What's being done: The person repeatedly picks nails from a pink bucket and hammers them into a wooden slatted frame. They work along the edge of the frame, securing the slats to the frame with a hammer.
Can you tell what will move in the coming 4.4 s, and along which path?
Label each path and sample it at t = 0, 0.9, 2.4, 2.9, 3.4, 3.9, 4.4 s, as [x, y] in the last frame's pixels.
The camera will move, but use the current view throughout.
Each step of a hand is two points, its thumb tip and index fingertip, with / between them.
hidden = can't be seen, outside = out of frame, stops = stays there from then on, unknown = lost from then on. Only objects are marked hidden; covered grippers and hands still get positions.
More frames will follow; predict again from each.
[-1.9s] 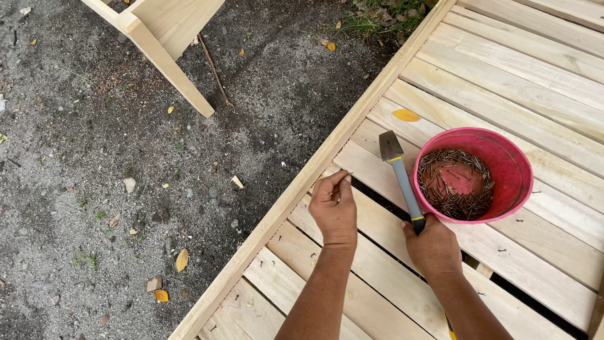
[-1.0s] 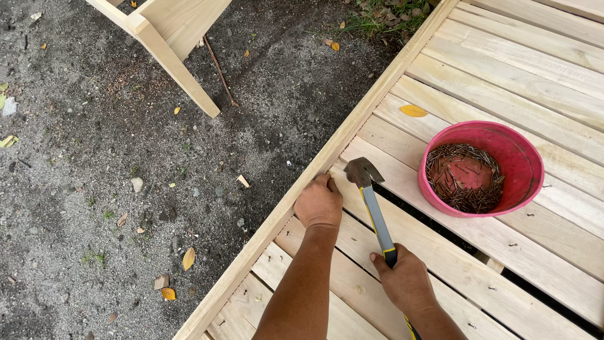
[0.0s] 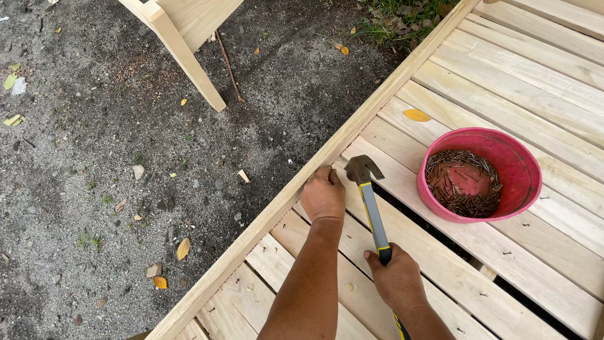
left hand: [332, 170]/[331, 172] [336, 171]/[331, 178] [347, 231]/[344, 203] stops
right hand: [367, 252]/[379, 265] [372, 254]/[386, 261] [368, 254]/[378, 264] [367, 261]/[383, 254] [369, 257]/[382, 258] [369, 249]/[382, 250] [370, 255]/[382, 255]

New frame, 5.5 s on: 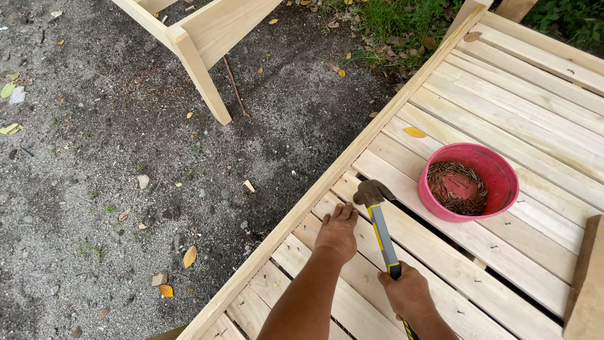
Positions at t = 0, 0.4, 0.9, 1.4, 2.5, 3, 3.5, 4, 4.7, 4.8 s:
claw hammer with grey and yellow handle: [391, 260] [376, 250] [370, 261] [372, 273] [361, 245] [354, 245] [347, 240] [377, 233] [392, 203] [391, 200]
pink bucket of nails: [468, 182] [468, 182] [468, 182] [468, 182] [468, 182] [468, 182] [468, 182] [477, 168] [493, 130] [493, 130]
left hand: [347, 235]/[353, 211] [330, 220]/[333, 218] [310, 222]/[326, 200] [312, 220]/[327, 196] [333, 205]/[351, 187] [341, 167]/[359, 166] [424, 197]/[433, 202] [444, 201]/[495, 190] [456, 172]/[481, 180] [457, 173]/[480, 181]
right hand: [379, 273]/[388, 285] [364, 263]/[371, 271] [356, 273]/[364, 278] [358, 280]/[366, 282] [341, 246]/[341, 254] [340, 246]/[343, 252] [335, 243]/[338, 249] [369, 236]/[379, 240] [386, 188]/[387, 206] [387, 187]/[387, 205]

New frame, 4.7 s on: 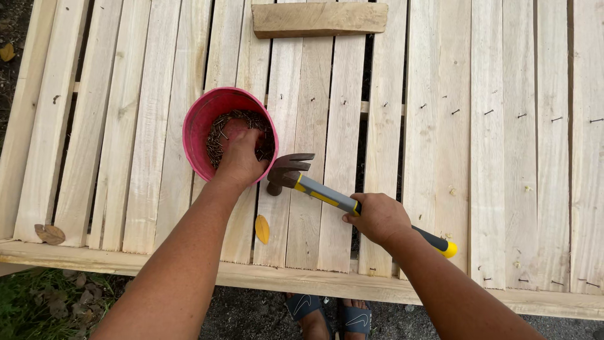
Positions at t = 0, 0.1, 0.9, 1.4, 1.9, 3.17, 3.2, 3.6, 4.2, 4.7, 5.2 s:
claw hammer with grey and yellow handle: [349, 205] [347, 208] [340, 216] [342, 220] [346, 223] [345, 220] [345, 219] [384, 221] [395, 228] stops
small metal nail: hidden hidden hidden hidden [246, 180] [227, 174] [227, 174] [300, 216] [328, 246] [331, 246] hidden
left hand: [267, 162]/[260, 136] [268, 161]/[261, 136] [242, 180]/[239, 181] [246, 185]/[249, 176] [246, 181]/[248, 176] [229, 173]/[227, 166] [228, 173]/[226, 166] [296, 213]/[295, 211] [328, 245]/[329, 240] [331, 246]/[333, 244] [329, 250]/[332, 250]
right hand: [343, 220]/[352, 206] [341, 220]/[350, 207] [334, 229]/[350, 226] [334, 230]/[348, 231] [337, 230]/[351, 235] [335, 230]/[350, 232] [335, 231]/[349, 232] [372, 236]/[385, 229] [382, 244]/[395, 240] [385, 248]/[397, 244] [385, 249]/[397, 244]

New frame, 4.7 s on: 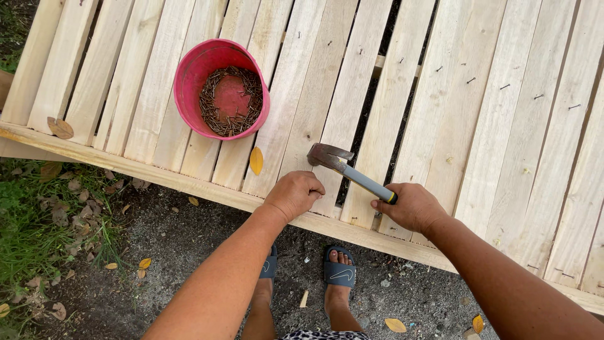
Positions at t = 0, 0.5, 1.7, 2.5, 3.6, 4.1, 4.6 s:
claw hammer with grey and yellow handle: [384, 193] [384, 192] [407, 200] [415, 216] [409, 204] stops
small metal nail: [320, 195] hidden [323, 208] hidden hidden hidden hidden
left hand: [320, 195]/[322, 194] [317, 199]/[320, 199] [318, 210]/[322, 206] [320, 210]/[319, 202] [293, 193]/[315, 188] [294, 190]/[318, 183] [287, 189]/[316, 183]
right hand: [371, 205]/[384, 207] [371, 206]/[384, 207] [390, 214]/[403, 214] [403, 231]/[411, 225] [395, 219]/[405, 218] [400, 217]/[405, 212] [407, 221]/[410, 217]

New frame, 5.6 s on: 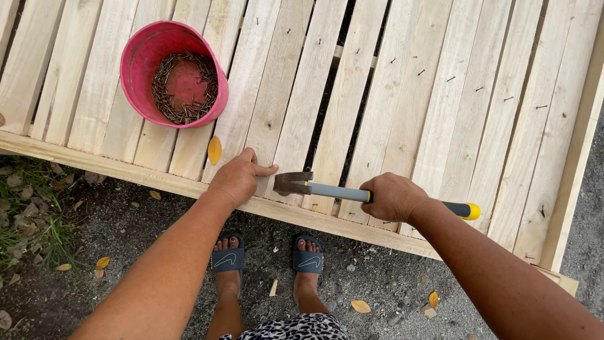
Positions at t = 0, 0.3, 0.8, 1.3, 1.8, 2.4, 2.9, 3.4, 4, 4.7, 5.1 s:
claw hammer with grey and yellow handle: [363, 195] [362, 197] [368, 199] [330, 168] [304, 177] [316, 178] [318, 176] [317, 170] [316, 170] [340, 176] [340, 176]
small metal nail: hidden hidden hidden hidden hidden [175, 100] [181, 121] [204, 119] [189, 106] [254, 180] [246, 160]
left hand: [252, 175]/[277, 171] [249, 176]/[278, 171] [252, 173]/[278, 170] [195, 98]/[204, 86] [209, 111]/[219, 90] [170, 97]/[172, 93] [183, 122]/[177, 119] [203, 117]/[207, 113] [189, 109]/[188, 106] [253, 186]/[256, 180] [248, 174]/[250, 166]
right hand: [364, 206]/[364, 201] [361, 207]/[362, 206] [368, 209]/[368, 209] [333, 179]/[333, 176] [305, 189]/[307, 184] [313, 190]/[315, 184] [314, 188]/[316, 182] [308, 182]/[313, 174] [297, 181]/[313, 181] [322, 188]/[336, 187] [323, 188]/[336, 187]

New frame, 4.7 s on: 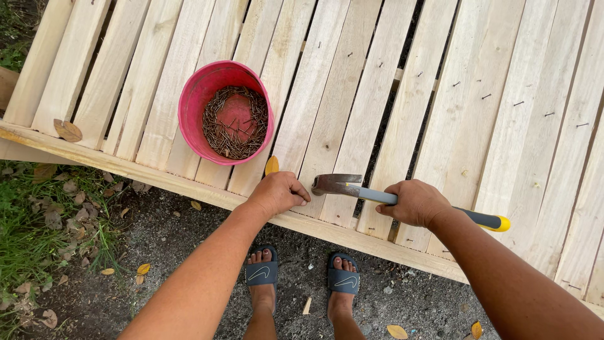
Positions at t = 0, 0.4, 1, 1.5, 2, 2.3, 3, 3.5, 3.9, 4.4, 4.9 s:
claw hammer with grey and yellow handle: [394, 199] [394, 199] [392, 196] [392, 197] [393, 199] [397, 203] [392, 209] [389, 207] [383, 207] [388, 206] [387, 203]
small metal nail: [305, 199] [298, 179] [305, 194] [308, 205] [309, 206] hidden hidden hidden hidden hidden hidden
left hand: [304, 205]/[307, 200] [300, 193]/[302, 185] [304, 199]/[306, 193] [305, 206]/[309, 204] [306, 210]/[308, 206] [305, 214]/[307, 206] [298, 208]/[302, 203] [285, 190]/[301, 188] [288, 192]/[301, 189] [274, 157]/[283, 157] [252, 147]/[245, 117]
right hand: [376, 211]/[389, 210] [376, 211]/[388, 210] [375, 207]/[387, 205] [376, 208]/[388, 207] [376, 209]/[388, 207] [379, 216]/[388, 212] [375, 222]/[384, 219] [376, 218]/[380, 213] [373, 215]/[374, 211] [382, 215]/[381, 216] [380, 212]/[380, 213]

